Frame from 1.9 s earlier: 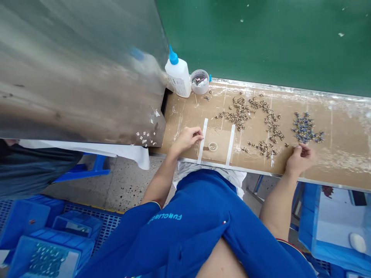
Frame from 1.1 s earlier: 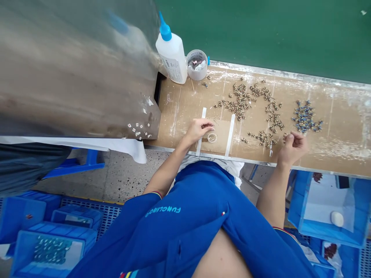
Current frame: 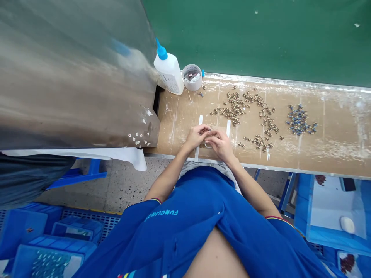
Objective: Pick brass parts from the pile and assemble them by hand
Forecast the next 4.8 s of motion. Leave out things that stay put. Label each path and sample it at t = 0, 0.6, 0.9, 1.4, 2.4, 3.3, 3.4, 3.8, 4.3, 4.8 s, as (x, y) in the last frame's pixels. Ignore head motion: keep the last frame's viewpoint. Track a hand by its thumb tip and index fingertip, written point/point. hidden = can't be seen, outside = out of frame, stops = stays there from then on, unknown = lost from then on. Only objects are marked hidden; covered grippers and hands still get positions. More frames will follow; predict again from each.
thin wooden glue pick: hidden (212, 140) (220, 128) (217, 129) (215, 131) (208, 145) hidden hidden hidden hidden
small brass fitting: hidden hidden hidden hidden hidden hidden hidden (234, 125) (223, 127) (215, 129)
right hand: (205, 141)/(203, 143) (212, 138)/(211, 141) (226, 123)/(223, 126) (222, 125)/(218, 128) (218, 126)/(216, 129) (207, 146)/(205, 147) (207, 147)/(206, 143) (236, 125)/(235, 127) (222, 127)/(222, 127) (214, 129)/(215, 130)

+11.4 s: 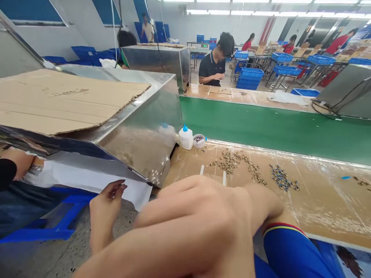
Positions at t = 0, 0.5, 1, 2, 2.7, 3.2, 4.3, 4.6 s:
thin wooden glue pick: hidden hidden hidden (231, 193) (213, 189) (213, 188) stops

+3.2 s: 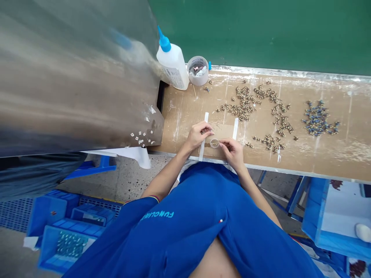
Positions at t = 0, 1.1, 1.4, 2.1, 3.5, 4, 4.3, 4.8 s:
thin wooden glue pick: (219, 142) (216, 143) (215, 142) hidden (227, 129) (225, 130) stops
small blue-tipped metal part: (213, 132) (208, 125) (208, 126) (221, 130) stops
left hand: (217, 132)/(211, 133) (204, 130)/(210, 126) (206, 129)/(210, 129) (222, 133)/(221, 130) (222, 134)/(222, 134) stops
right hand: (219, 142)/(217, 143) (218, 144)/(214, 145) (218, 144)/(213, 144) (216, 142)/(211, 143) (234, 127)/(229, 129) (229, 127)/(225, 129) stops

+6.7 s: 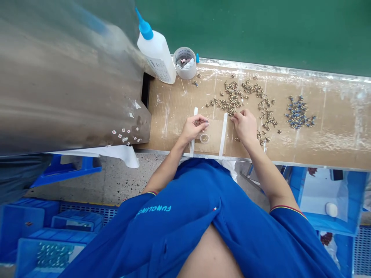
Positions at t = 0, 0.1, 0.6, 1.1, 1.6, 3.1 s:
small blue-tipped metal part: (208, 124) (208, 123) (215, 121) (216, 122) (214, 124) (211, 127)
small brass fitting: (232, 117) (232, 115) (224, 119) (219, 120) (216, 123) (213, 127)
left hand: (212, 125)/(206, 123) (212, 124)/(206, 123) (216, 122)/(215, 123) (219, 123)/(215, 128) (215, 124)/(211, 131) (211, 126)/(208, 133)
right hand: (232, 117)/(232, 120) (232, 116)/(232, 120) (224, 115)/(223, 116) (219, 120)/(218, 122) (215, 124)/(218, 129) (212, 128)/(214, 131)

